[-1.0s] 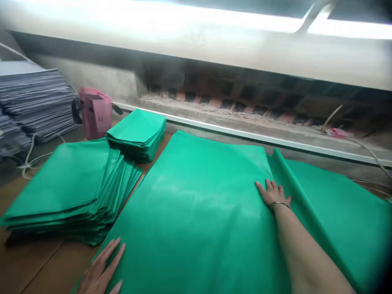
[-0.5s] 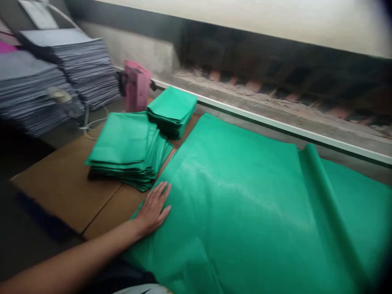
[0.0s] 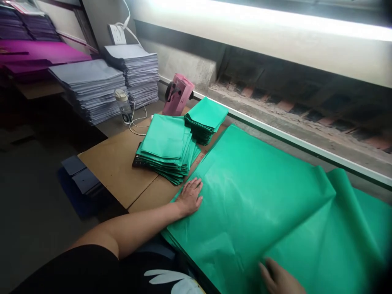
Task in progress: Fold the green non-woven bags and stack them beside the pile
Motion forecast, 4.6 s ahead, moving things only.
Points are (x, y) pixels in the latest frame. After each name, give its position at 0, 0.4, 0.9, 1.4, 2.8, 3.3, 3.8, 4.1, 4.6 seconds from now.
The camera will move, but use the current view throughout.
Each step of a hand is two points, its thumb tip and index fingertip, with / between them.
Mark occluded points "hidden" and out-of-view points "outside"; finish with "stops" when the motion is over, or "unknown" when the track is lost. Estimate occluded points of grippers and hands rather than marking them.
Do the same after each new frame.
green non-woven bag: (251, 204) (234, 198) (230, 199) (225, 200) (225, 206) (258, 208) (246, 201) (241, 197) (244, 194)
left hand: (201, 198)/(203, 185) (201, 191)/(202, 190) (192, 194)/(192, 197) (189, 193)/(190, 197) (194, 185)/(204, 175) (206, 198)/(207, 199) (211, 190)/(209, 195) (210, 186)/(210, 176) (221, 184)/(221, 166)
right hand: (259, 262)/(258, 270) (193, 211)/(193, 212) (180, 224)/(186, 227) (231, 256)/(231, 228) (244, 289)/(233, 267) (304, 200)/(292, 201) (269, 265)/(271, 280) (266, 241)/(266, 256) (264, 239)/(262, 247)

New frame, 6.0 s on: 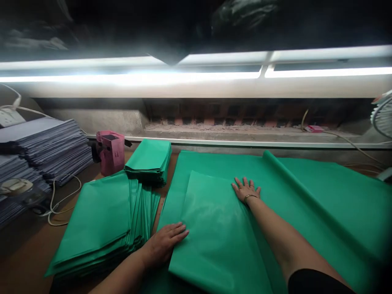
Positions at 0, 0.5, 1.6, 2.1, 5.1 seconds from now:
green non-woven bag: (214, 233) (221, 269) (227, 243) (226, 245) (103, 211)
green non-woven bag: (288, 204) (288, 204) (288, 204) (288, 204) (276, 223)
left hand: (176, 247)/(189, 230) outside/(193, 287) (204, 227)/(203, 206) (205, 224)/(204, 207) (223, 211)/(211, 196)
right hand: (232, 183)/(237, 178) outside (266, 260)/(269, 273) (209, 222)/(210, 209) outside

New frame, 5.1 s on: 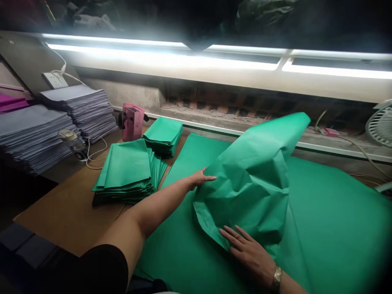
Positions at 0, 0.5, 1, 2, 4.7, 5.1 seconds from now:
green non-woven bag: (251, 188) (234, 197) (239, 209) (220, 203) (222, 204) (202, 206)
left hand: (215, 178)/(209, 169) (196, 209)/(194, 203) (188, 214)/(187, 200) (154, 233)/(157, 213) (178, 221)/(175, 199) (170, 203)/(171, 199)

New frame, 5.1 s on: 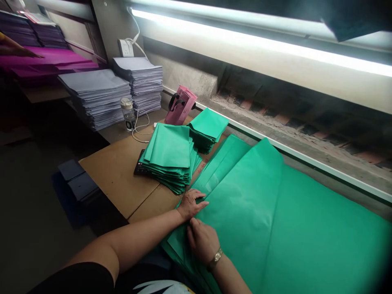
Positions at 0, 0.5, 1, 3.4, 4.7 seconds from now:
green non-woven bag: (236, 216) (225, 216) (229, 207) (251, 211) (251, 209)
left hand: (206, 201)/(207, 196) (196, 201)/(202, 188) (195, 198)/(198, 184) (217, 209)/(217, 190) (214, 232)/(227, 210)
right hand: (191, 227)/(190, 230) (226, 250)/(229, 235) (244, 206)/(245, 192) (281, 262)/(277, 275) (239, 262)/(250, 246)

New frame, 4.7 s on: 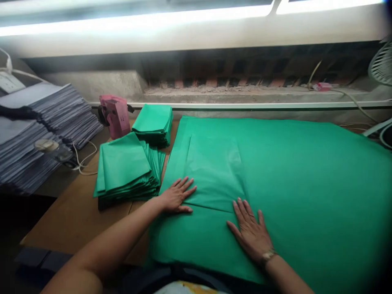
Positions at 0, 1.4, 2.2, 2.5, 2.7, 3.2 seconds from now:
green non-woven bag: (214, 174) (217, 182) (214, 183) (212, 183) (215, 185) (215, 187)
left hand: (192, 213)/(197, 187) (190, 186)/(184, 195) (191, 197)/(185, 172) (190, 179)/(184, 160) (201, 175)/(199, 161) (196, 172)/(196, 161)
right hand: (223, 221)/(227, 203) (250, 192)/(253, 201) (245, 186)/(247, 195) (244, 186)/(246, 195) (245, 187)/(247, 196) (200, 170)/(202, 163)

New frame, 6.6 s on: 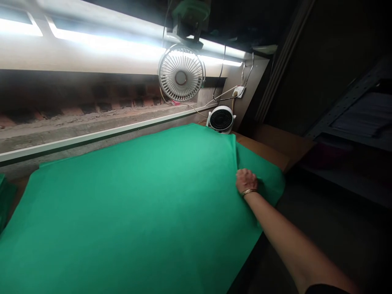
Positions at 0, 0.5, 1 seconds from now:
green non-woven bag: (141, 208) (138, 216) (98, 244)
right hand: (239, 176)/(237, 177) (228, 166)/(232, 169) (190, 167)/(194, 169)

